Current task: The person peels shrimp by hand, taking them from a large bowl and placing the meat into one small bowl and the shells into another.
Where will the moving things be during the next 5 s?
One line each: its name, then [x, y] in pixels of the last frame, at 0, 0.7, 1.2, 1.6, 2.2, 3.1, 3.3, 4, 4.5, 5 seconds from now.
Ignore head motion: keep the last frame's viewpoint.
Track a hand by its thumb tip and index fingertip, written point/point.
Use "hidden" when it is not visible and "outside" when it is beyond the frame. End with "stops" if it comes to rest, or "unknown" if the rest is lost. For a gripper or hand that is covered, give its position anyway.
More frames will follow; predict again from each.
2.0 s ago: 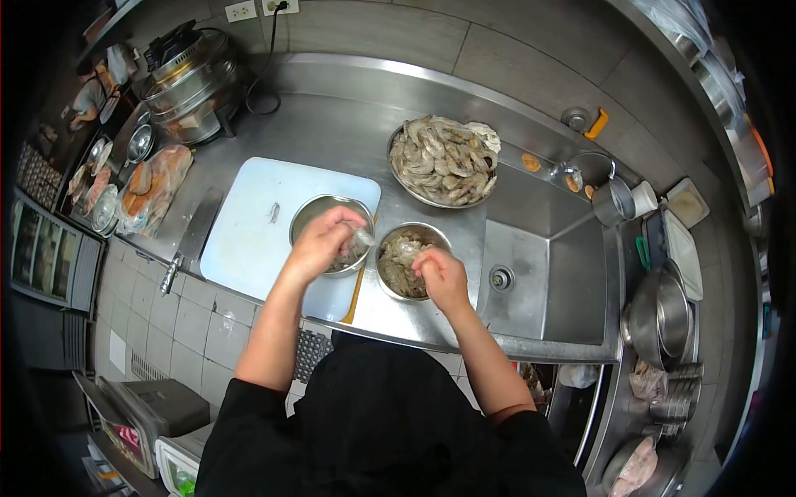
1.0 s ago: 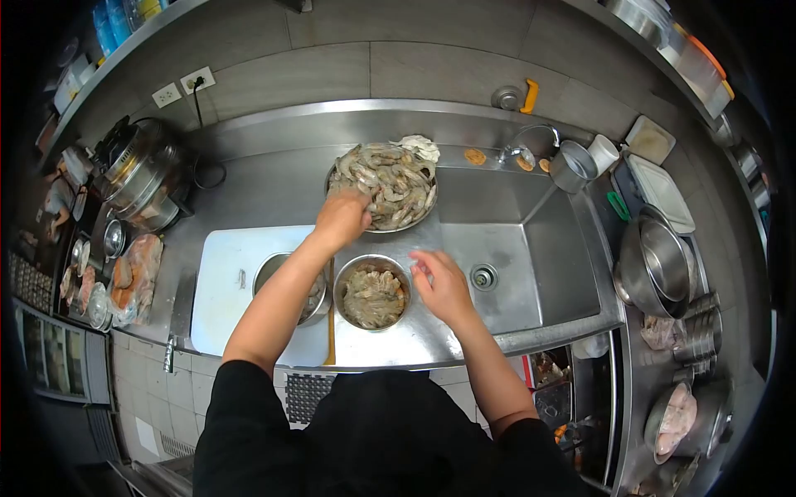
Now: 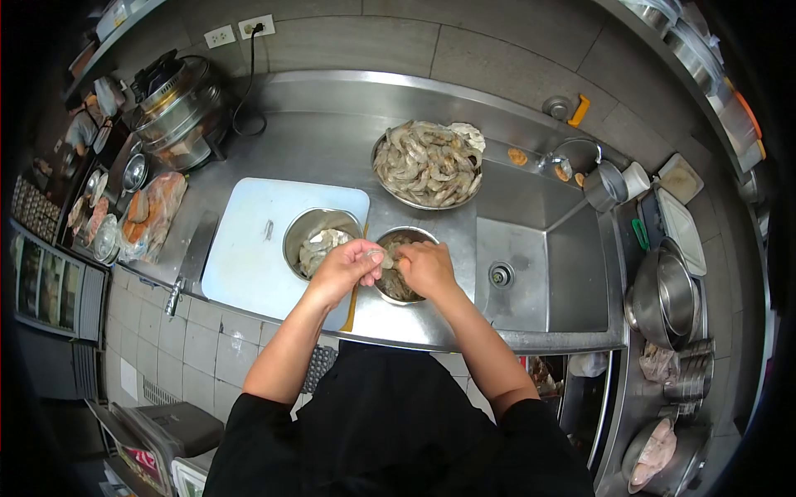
left hand: [379, 255]/[383, 256] [380, 259]/[388, 254] [387, 257]/[389, 245] [368, 250]/[377, 239] [374, 254]/[383, 242] [415, 181]/[402, 176] [411, 176]/[405, 175] [393, 241]/[393, 240] [380, 244]/[384, 247] [387, 254]/[389, 251]
right hand: [404, 265]/[401, 259] [395, 256]/[388, 244] [399, 253]/[390, 241] [405, 253]/[402, 244] [400, 255]/[396, 262] [437, 278]/[433, 272] [454, 269]/[450, 261] [399, 254]/[398, 251] [407, 257]/[397, 239] [393, 254]/[391, 240]

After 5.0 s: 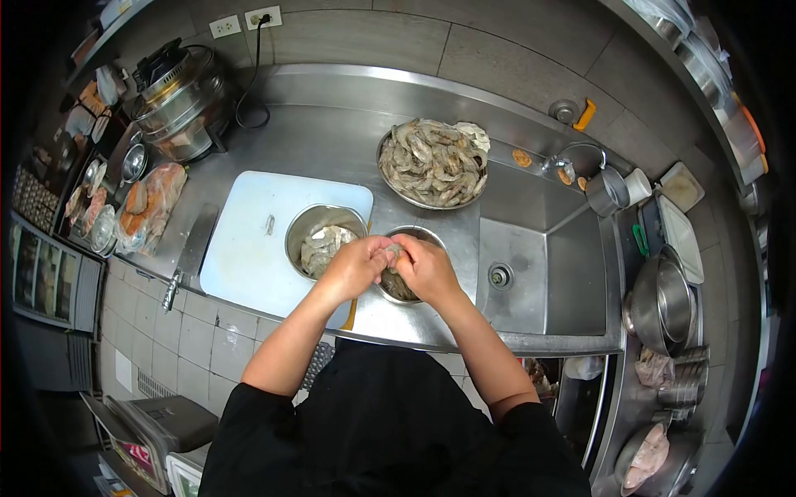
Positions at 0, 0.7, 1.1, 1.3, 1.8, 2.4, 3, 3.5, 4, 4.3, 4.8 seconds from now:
raw shrimp: hidden hidden hidden hidden hidden hidden [449, 188] [412, 235] [401, 250] [398, 245] [400, 253]
left hand: [393, 253]/[394, 250] [396, 251]/[397, 238] [379, 245]/[389, 237] [383, 244]/[392, 239] [364, 245]/[377, 239] [457, 184]/[452, 181] [442, 185]/[448, 171] [411, 239]/[414, 237] [394, 241]/[397, 248] [390, 246]/[398, 244] [395, 255]/[400, 252]
right hand: [399, 254]/[397, 239] [409, 244]/[402, 235] [407, 251]/[403, 248] [402, 253]/[397, 254] [411, 253]/[405, 259] [433, 275]/[430, 272] [486, 265]/[485, 255] [412, 246]/[418, 231] [412, 268]/[408, 260] [411, 254]/[409, 236] [412, 253]/[405, 239]

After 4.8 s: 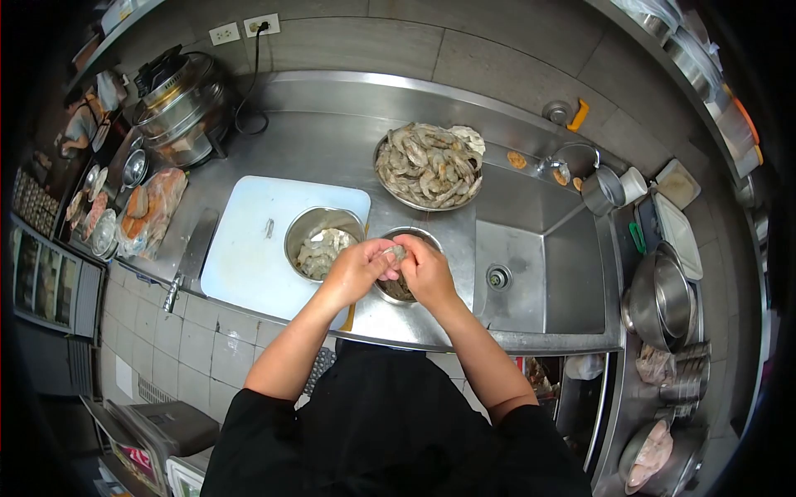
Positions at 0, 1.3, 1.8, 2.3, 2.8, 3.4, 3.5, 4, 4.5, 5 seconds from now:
raw shrimp: [397, 252] [388, 246] [383, 243] [383, 247] hidden hidden hidden hidden hidden hidden
raw shrimp: hidden hidden hidden hidden hidden hidden [417, 175] [400, 232] [395, 238] [396, 243]
left hand: [391, 254]/[397, 252] [384, 242]/[392, 236] [379, 238]/[384, 229] [375, 235]/[384, 234] [342, 210]/[335, 202] [416, 178]/[411, 180] [411, 178]/[407, 175] [399, 230]/[395, 229] [387, 238]/[393, 237] [390, 244]/[395, 241]
right hand: [408, 252]/[401, 238] [401, 249]/[397, 254] [391, 251]/[387, 259] [399, 253]/[395, 262] [409, 266]/[409, 266] [462, 285]/[456, 280] [463, 274]/[460, 266] [406, 241]/[406, 236] [413, 242]/[410, 228] [406, 244]/[399, 230]

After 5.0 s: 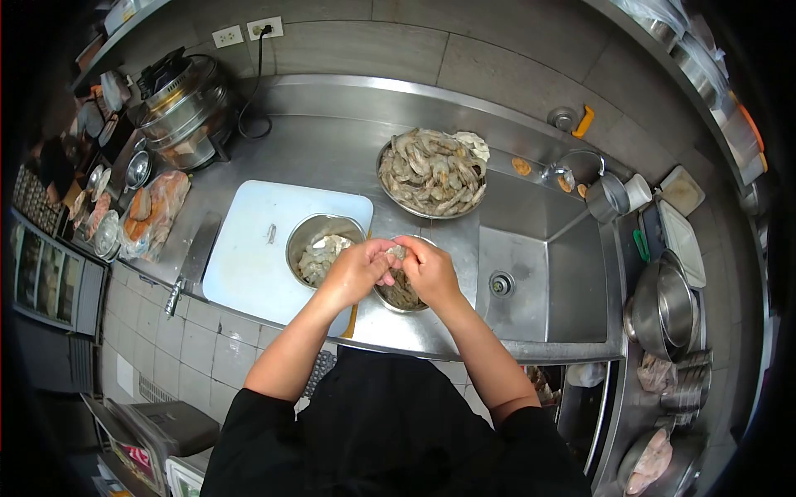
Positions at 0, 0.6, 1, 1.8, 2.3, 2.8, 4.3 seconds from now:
raw shrimp: [398, 252] [399, 256] [393, 252] [389, 252] [356, 252] hidden hidden
left hand: [391, 254]/[397, 250] [393, 249]/[395, 241] [389, 256]/[397, 245] [380, 241]/[390, 244] [347, 242]/[357, 239] [431, 189]/[421, 188] [391, 251]/[393, 254]
right hand: [407, 254]/[401, 240] [410, 249]/[404, 249] [415, 255]/[405, 250] [405, 255]/[402, 261] [423, 256]/[416, 264] [410, 278]/[411, 275] [406, 273]/[403, 267]

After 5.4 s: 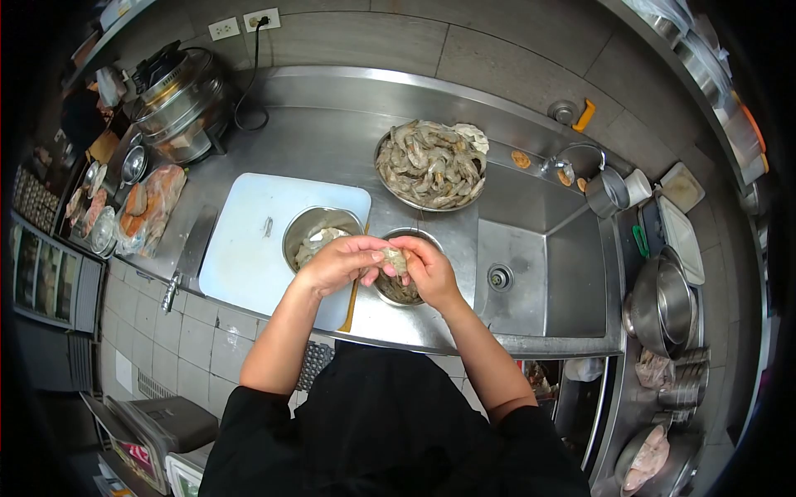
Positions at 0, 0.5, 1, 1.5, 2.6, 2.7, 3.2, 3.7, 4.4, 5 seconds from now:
raw shrimp: hidden hidden hidden hidden hidden hidden [440, 180] [422, 234] [391, 243] [395, 250]
left hand: [380, 253]/[394, 252] [389, 261]/[389, 264] [400, 256]/[401, 247] [377, 250]/[385, 242] [398, 200]/[390, 196] [439, 196]/[431, 191] [439, 185]/[439, 182] [405, 235]/[413, 218] [381, 237]/[385, 242] [392, 250]/[394, 250]
right hand: [406, 256]/[393, 246] [399, 266]/[392, 251] [413, 252]/[407, 251] [419, 254]/[412, 254] [413, 274]/[407, 265] [421, 276]/[415, 267] [461, 265]/[454, 258] [423, 239]/[414, 242] [408, 258]/[404, 246] [407, 251]/[399, 234]

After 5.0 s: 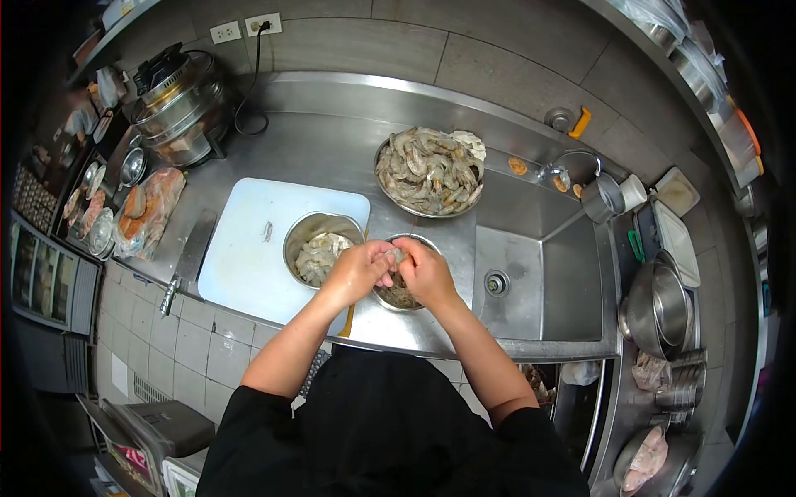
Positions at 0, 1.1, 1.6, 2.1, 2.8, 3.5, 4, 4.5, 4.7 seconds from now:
raw shrimp: [396, 256] [396, 260] [393, 257] [394, 256] [391, 255] [383, 251] [336, 245] hidden hidden
left hand: [393, 255]/[395, 255] [391, 256]/[391, 252] [384, 245]/[385, 246] [391, 249]/[389, 247] [383, 261]/[393, 245] [378, 243]/[381, 238] [339, 232]/[333, 223] [439, 180]/[427, 176] [435, 179]/[425, 176]
right hand: [408, 256]/[400, 240] [409, 263]/[395, 251] [405, 261]/[392, 248] [404, 254]/[394, 244] [417, 254]/[416, 252] [398, 257]/[395, 264] [405, 270]/[410, 275] [425, 278]/[424, 277] [445, 280]/[441, 275]

